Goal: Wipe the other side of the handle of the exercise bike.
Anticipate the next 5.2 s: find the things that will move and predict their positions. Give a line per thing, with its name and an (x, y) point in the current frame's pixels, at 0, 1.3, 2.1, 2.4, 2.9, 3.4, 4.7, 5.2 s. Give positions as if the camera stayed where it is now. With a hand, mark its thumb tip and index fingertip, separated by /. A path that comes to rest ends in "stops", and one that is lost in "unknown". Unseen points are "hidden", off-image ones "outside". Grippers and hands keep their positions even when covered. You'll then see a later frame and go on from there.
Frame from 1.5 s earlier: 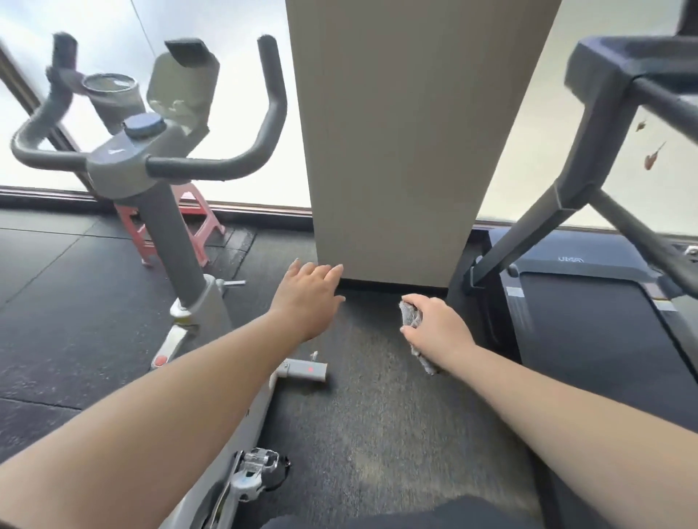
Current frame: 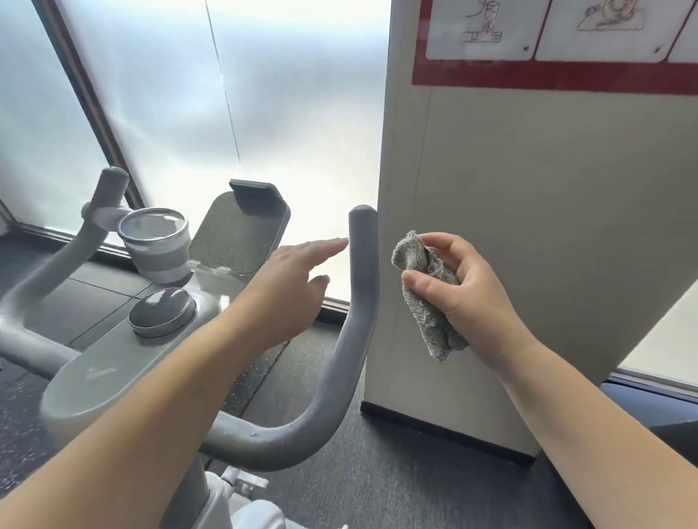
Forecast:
gray cloth: (428, 297) (371, 227) (354, 317) (363, 332) (341, 405) (290, 473) (127, 426) (165, 434)
left hand: (324, 270)/(349, 230) (293, 279)/(327, 255) (192, 343)/(222, 333) (168, 354)/(195, 329) (133, 398)/(164, 365) (119, 412)/(149, 369) (97, 413)/(132, 350) (99, 413)/(133, 362)
right hand: (406, 276)/(414, 239) (366, 225)/(348, 216) (351, 314)/(330, 288) (356, 317)/(330, 302) (330, 377)/(297, 374) (286, 436)/(267, 406) (125, 440)/(140, 362) (172, 481)/(157, 403)

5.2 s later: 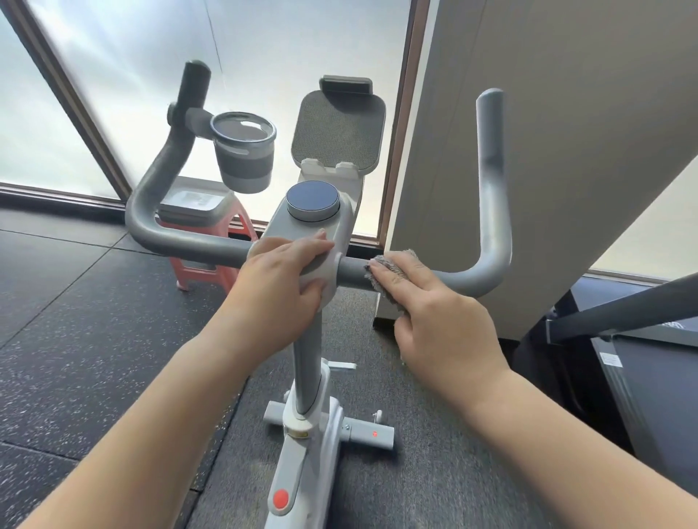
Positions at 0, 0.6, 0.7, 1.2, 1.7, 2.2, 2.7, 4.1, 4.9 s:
gray cloth: (386, 284) (393, 365) (389, 362) (345, 319) (398, 327) (473, 331) (510, 326) (523, 290) (496, 301)
left hand: (315, 278)/(331, 235) (316, 276)/(332, 235) (315, 276)/(331, 234) (322, 279)/(331, 239) (325, 280)/(339, 246) (405, 272)/(421, 245) (469, 267)/(475, 251) (502, 273)/(491, 251) (493, 280)/(489, 252)
right hand: (405, 314)/(368, 263) (387, 353)/(368, 329) (380, 345)/(368, 341) (339, 300)/(345, 267) (392, 310)/(379, 277) (479, 321)/(450, 287) (505, 312)/(471, 279) (524, 279)/(497, 278) (500, 302)/(477, 282)

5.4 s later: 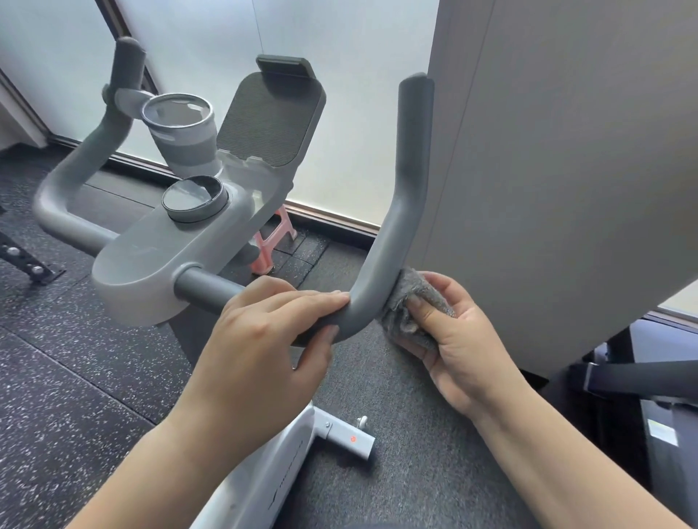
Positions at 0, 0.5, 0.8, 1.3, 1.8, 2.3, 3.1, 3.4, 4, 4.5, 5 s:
gray cloth: (412, 311) (406, 313) (388, 331) (405, 286) (419, 248) (433, 184) (434, 177) (430, 229) (378, 175) (318, 162) (370, 122)
left hand: (331, 323)/(346, 292) (332, 318)/(348, 293) (331, 319)/(347, 292) (332, 320)/(346, 294) (390, 292)/(390, 241) (414, 257)/(407, 198) (419, 258)/(410, 203) (422, 258)/(417, 194) (385, 191)/(381, 151) (331, 159)/(312, 128) (392, 126)/(363, 93)
right hand: (406, 300)/(408, 273) (411, 283)/(404, 282) (409, 275)/(369, 292) (429, 225)/(400, 250) (440, 197)/(409, 219) (448, 131)/(419, 157) (429, 130)/(408, 146) (431, 181)/(399, 204) (364, 188)/(397, 166) (409, 182)/(422, 148) (409, 188)/(425, 133)

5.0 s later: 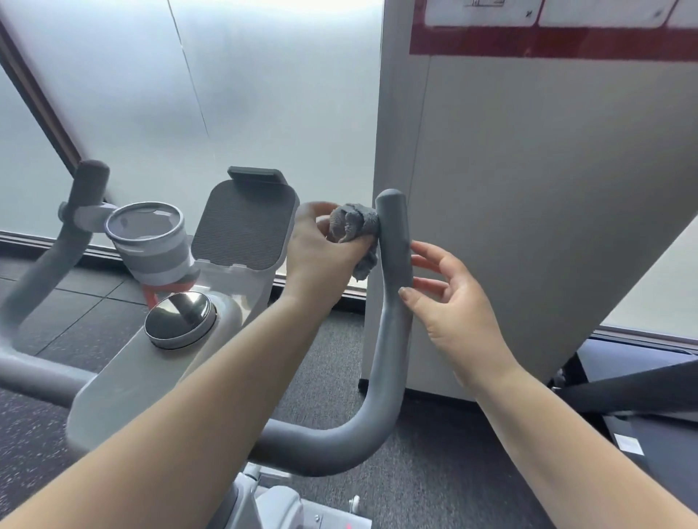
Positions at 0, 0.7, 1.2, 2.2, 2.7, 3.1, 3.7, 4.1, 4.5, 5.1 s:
gray cloth: (356, 232) (369, 239) (367, 287) (352, 379) (338, 397) (305, 409) (329, 398) (251, 393) (233, 391) (336, 396)
left hand: (376, 235)/(346, 208) (367, 212)/(374, 208) (383, 286)/(381, 268) (369, 393)/(365, 360) (350, 415)/(359, 383) (298, 428)/(332, 411) (338, 417)/(357, 393) (254, 411)/(281, 406) (246, 398)/(262, 398) (351, 391)/(360, 381)
right hand: (400, 288)/(408, 242) (402, 290)/(411, 240) (402, 293)/(410, 245) (392, 355)/(402, 304) (380, 382)/(403, 324) (377, 381)/(402, 323) (375, 380)/(401, 324) (375, 381)/(401, 325) stops

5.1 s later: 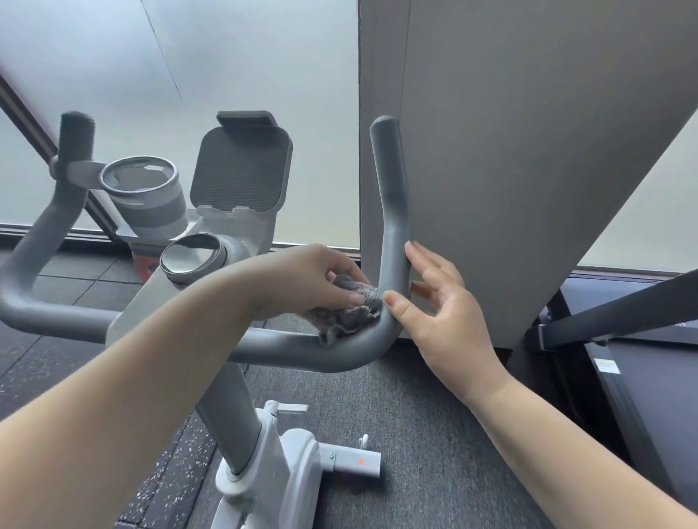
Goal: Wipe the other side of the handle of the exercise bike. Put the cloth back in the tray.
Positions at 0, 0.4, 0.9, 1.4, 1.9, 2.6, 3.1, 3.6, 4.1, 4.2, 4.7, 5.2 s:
gray cloth: (349, 309) (363, 248) (358, 293) (383, 325) (451, 460) outside outside hidden hidden hidden hidden hidden
left hand: (362, 303)/(369, 295) (373, 234)/(374, 229) (374, 279)/(380, 264) (404, 282)/(368, 273) (469, 484)/(460, 431) outside outside unknown
right hand: (385, 294)/(404, 242) (389, 297)/(403, 242) (409, 299)/(409, 251) (446, 334)/(436, 299) (483, 428)/(446, 417) outside outside unknown

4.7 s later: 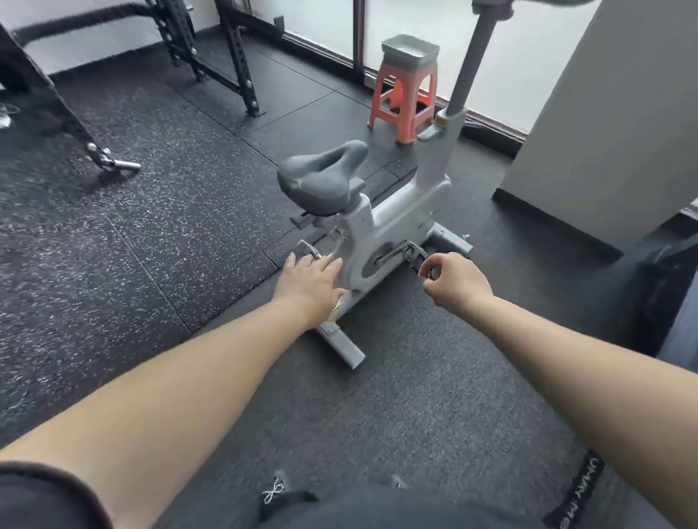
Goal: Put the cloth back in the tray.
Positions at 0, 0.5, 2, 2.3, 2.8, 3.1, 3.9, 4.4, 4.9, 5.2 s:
gray cloth: (432, 270) (248, 265) (200, 119) (214, 111) (270, 72) (294, 65) (331, 30) (375, 5) outside outside
left hand: (343, 285)/(339, 253) (138, 301)/(134, 269) (127, 112)/(130, 98) (150, 99)/(155, 87) (209, 54)/(214, 42) (236, 50)/(242, 39) (287, 13)/(293, 5) outside outside outside
right hand: (428, 282)/(418, 278) (241, 274)/(242, 274) (196, 120)/(198, 122) (211, 113)/(213, 115) (266, 73)/(268, 76) (290, 67)/(292, 69) (328, 31)/(328, 34) (372, 5)/(372, 9) outside/(382, 1) outside

